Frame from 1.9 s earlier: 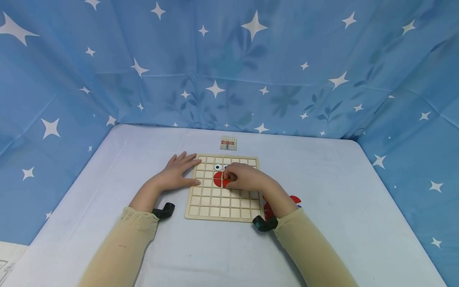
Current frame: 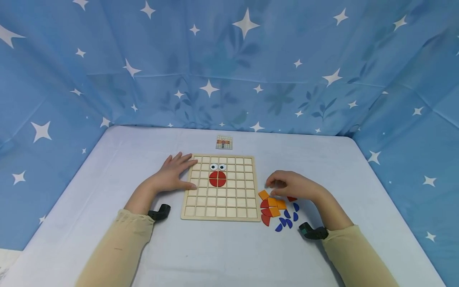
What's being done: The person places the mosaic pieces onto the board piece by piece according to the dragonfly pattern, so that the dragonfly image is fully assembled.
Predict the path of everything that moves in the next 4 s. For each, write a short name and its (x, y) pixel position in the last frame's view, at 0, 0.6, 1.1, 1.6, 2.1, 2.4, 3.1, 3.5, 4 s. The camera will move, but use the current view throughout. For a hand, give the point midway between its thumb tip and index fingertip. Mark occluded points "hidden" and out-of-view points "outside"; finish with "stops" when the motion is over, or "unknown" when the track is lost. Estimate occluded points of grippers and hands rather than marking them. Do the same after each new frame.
orange square tile: (263, 195) (265, 193) (267, 188) (257, 177) (228, 170) (214, 172) (204, 174) stops
right hand: (272, 191) (270, 193) (271, 190) (264, 179) (233, 172) (218, 173) (208, 174) (208, 175) (213, 176)

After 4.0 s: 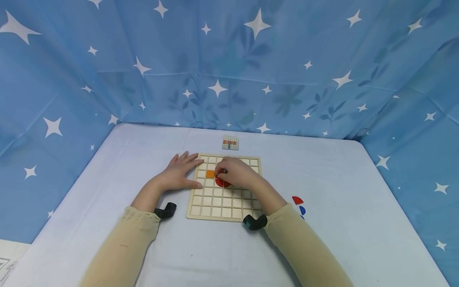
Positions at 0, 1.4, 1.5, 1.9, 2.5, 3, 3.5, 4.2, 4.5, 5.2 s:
red quarter-circle tile: (271, 206) (271, 206) (271, 206) (271, 206) (270, 202) (270, 201) (266, 191) (237, 176) (221, 173) (201, 173)
right hand: (220, 176) (278, 179) (284, 181) (283, 196) (273, 205) (274, 204) (271, 194) (241, 177) (224, 175) (205, 174)

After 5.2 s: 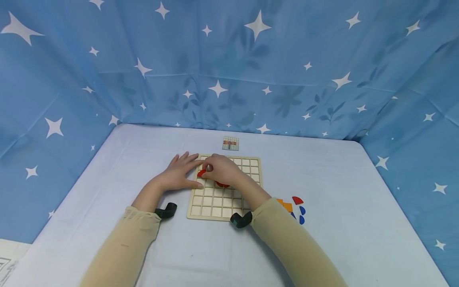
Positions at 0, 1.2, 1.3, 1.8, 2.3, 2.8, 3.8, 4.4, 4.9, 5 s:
orange square tile: (279, 204) (279, 204) (279, 204) (279, 204) (279, 204) (279, 202) (276, 194) (260, 183) (235, 180) (227, 179)
right hand: (205, 174) (217, 168) (225, 166) (268, 176) (281, 194) (282, 202) (279, 195) (262, 185) (236, 181) (229, 180)

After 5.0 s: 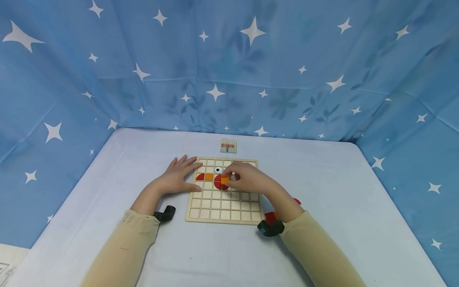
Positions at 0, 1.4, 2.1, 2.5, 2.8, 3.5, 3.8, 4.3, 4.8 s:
orange square tile: (225, 181) (208, 185) stops
red quarter-circle tile: (270, 215) (270, 215) (270, 215) (270, 215) (270, 215) (272, 208) (274, 203) (276, 198) (275, 196)
right hand: (227, 182) (210, 186) (213, 183) (239, 180) (262, 193) (277, 207) (276, 203) (278, 200) (279, 198)

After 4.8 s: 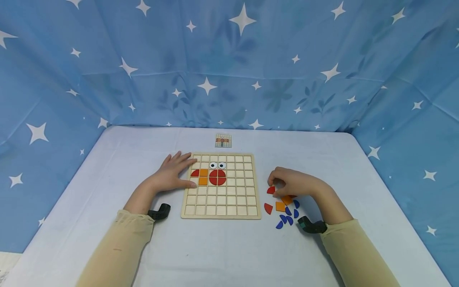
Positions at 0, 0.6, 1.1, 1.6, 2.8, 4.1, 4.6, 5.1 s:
red quarter-circle tile: (271, 191) (264, 182) (235, 174) (206, 177) (194, 181) stops
right hand: (275, 192) (268, 184) (240, 177) (210, 178) (196, 183) (236, 169) (279, 182) (289, 196)

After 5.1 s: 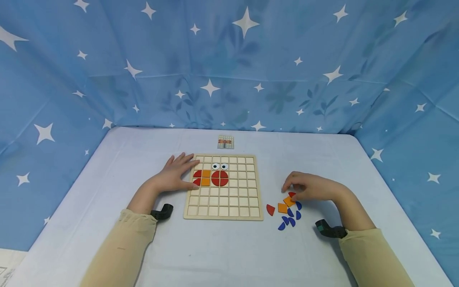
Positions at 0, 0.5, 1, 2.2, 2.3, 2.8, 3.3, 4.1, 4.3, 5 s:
orange square tile: (289, 202) (283, 196) (283, 194) (277, 184) (273, 179) (247, 171) (236, 171) (233, 174) stops
right hand: (291, 197) (287, 197) (287, 196) (282, 185) (279, 182) (252, 172) (241, 172) (237, 175) (237, 175) (252, 171)

